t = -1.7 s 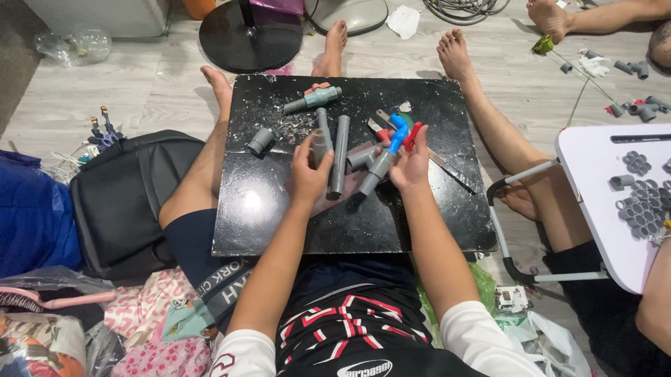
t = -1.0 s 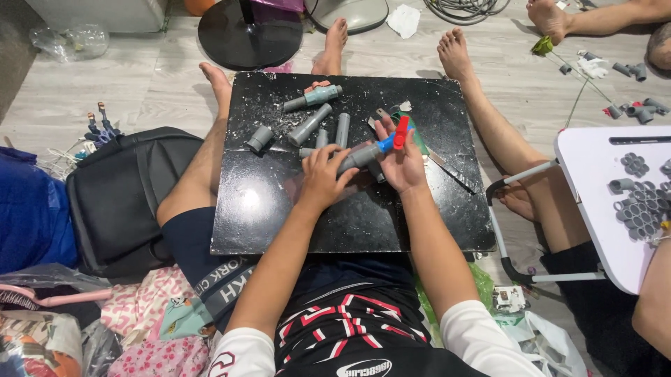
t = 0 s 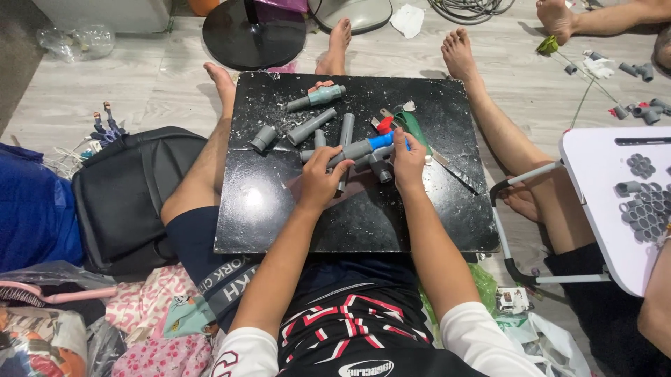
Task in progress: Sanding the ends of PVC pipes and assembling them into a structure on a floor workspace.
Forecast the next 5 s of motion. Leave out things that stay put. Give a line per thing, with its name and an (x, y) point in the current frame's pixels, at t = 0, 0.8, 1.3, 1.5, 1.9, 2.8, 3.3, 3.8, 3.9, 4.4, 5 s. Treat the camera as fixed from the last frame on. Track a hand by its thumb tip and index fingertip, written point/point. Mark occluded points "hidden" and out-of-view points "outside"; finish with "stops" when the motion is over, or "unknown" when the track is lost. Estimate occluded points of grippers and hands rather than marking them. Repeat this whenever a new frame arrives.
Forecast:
blue plastic tap with red handle: (385, 139) (385, 146) (381, 146) (381, 147) (379, 148) (376, 148) (376, 146) (382, 151) (383, 152) (387, 162) (376, 144)
gray PVC threaded adapter: (351, 153) (353, 160) (346, 159) (347, 160) (344, 160) (340, 158) (341, 156) (349, 163) (349, 164) (351, 168) (344, 157)
left hand: (353, 161)/(342, 149) (360, 170)/(349, 149) (355, 167)/(343, 150) (355, 168)/(343, 150) (354, 167)/(341, 150) (349, 166)/(335, 148) (349, 164)/(334, 146) (356, 168)/(343, 155) (356, 170)/(343, 158) (357, 174)/(347, 165) (351, 164)/(340, 149)
right hand: (398, 129)/(389, 142) (390, 140)/(391, 119) (382, 146)/(390, 114) (377, 150)/(390, 116) (376, 152)/(389, 123) (373, 157)/(387, 123) (365, 152)/(395, 129) (370, 145)/(394, 127) (374, 145)/(394, 131) (401, 150)/(399, 154) (392, 136)/(402, 128)

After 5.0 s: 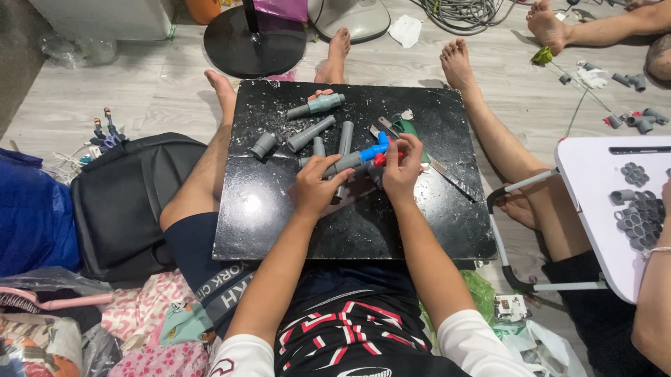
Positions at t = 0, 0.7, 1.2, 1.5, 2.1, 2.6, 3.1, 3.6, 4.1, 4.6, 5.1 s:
blue plastic tap with red handle: (375, 151) (381, 145) (381, 146) (380, 146) (375, 142) (376, 141) (375, 139) (376, 141) (376, 137) (384, 145) (380, 143)
right hand: (392, 143)/(401, 135) (387, 145)/(394, 127) (383, 149)/(390, 130) (382, 148)/(389, 132) (401, 137)/(391, 132) (398, 141)/(400, 127) (391, 141)/(392, 139) (388, 141)/(390, 135) (384, 145)/(391, 129) (396, 143)/(397, 128) (406, 138)/(391, 132)

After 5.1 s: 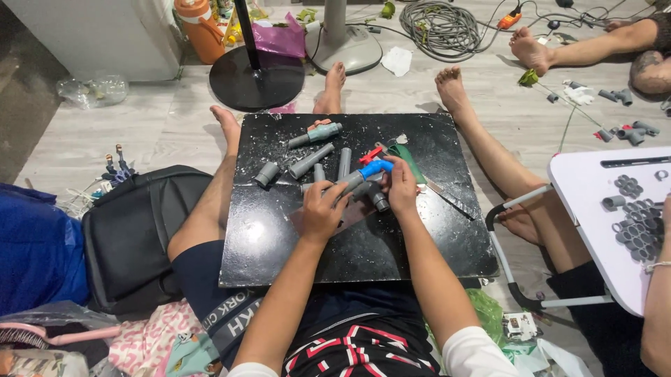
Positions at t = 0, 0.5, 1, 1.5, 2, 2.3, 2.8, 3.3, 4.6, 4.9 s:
blue plastic tap with red handle: (375, 167) (381, 165) (382, 170) (382, 160) (388, 166) (383, 164) (378, 157) (380, 164) (385, 161) (391, 167)
right hand: (400, 161)/(385, 156) (405, 162)/(397, 156) (407, 165)/(396, 157) (396, 170)/(394, 153) (399, 169)/(398, 156) (393, 164)/(391, 153) (387, 170)/(390, 144) (402, 161)/(393, 155) (401, 160)/(394, 148) (410, 155)/(401, 150)

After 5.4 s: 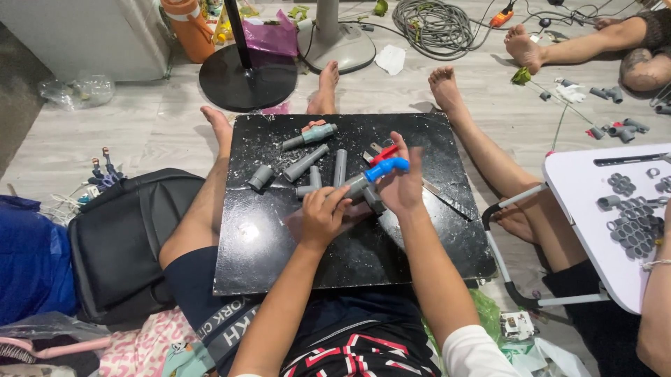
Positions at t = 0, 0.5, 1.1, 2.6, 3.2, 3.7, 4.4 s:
blue plastic tap with red handle: (385, 165) (385, 172) (384, 166) (385, 167) (401, 163) stops
gray PVC threaded adapter: (353, 186) (354, 191) (348, 186) (349, 199) (333, 191) (325, 173) (336, 199)
left hand: (351, 199)/(348, 185) (350, 201)/(344, 188) (342, 199)/(335, 181) (328, 190)/(331, 182) (319, 187)/(313, 181) (327, 189)/(317, 199) (343, 205)/(337, 186)
right hand: (419, 147)/(394, 133) (403, 168)/(398, 155) (421, 165)/(385, 149) (395, 166)/(401, 144) (397, 161)/(418, 148) (399, 165)/(414, 156) (380, 174)/(393, 174)

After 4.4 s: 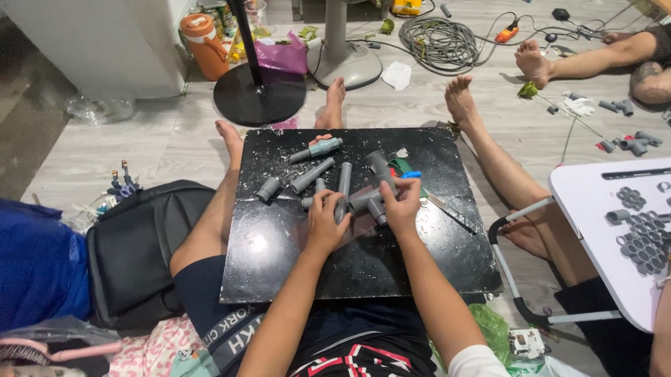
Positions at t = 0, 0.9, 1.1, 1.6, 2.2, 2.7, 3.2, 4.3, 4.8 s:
gray PVC threaded adapter: (341, 209) (359, 194) (359, 193) (354, 208) (352, 216) (358, 211) (363, 214) (373, 207) (374, 209)
long straight gray PVC pipe: (344, 185) (330, 181) stops
left hand: (348, 215)/(342, 197) (340, 213)/(348, 215) (340, 215)/(347, 214) (340, 217)/(344, 210) (335, 213)/(342, 204) (343, 213)/(343, 206) (340, 215)/(343, 212) stops
right hand: (383, 185)/(397, 185) (355, 210)/(358, 188) (358, 209)/(361, 188) (340, 221)/(352, 201) (338, 224)/(340, 206) (341, 212)/(343, 209) (347, 204)/(352, 221) (358, 198)/(362, 215) (358, 199)/(362, 215)

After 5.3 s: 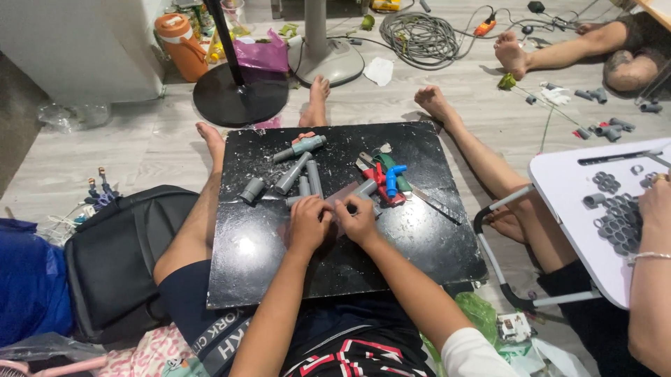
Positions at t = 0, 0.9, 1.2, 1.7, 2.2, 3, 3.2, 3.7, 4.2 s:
gray PVC threaded adapter: (351, 208) (360, 201) (353, 208) (361, 201) (358, 204) (366, 199) (366, 199) (374, 195) (376, 194)
right hand: (336, 197)/(340, 214) (346, 192)/(349, 208) (338, 198)/(342, 213) (349, 191)/(349, 207) (346, 192)/(348, 209) (355, 188)/(356, 202) (355, 189)/(355, 203) (363, 185)/(363, 198) (365, 185)/(365, 196)

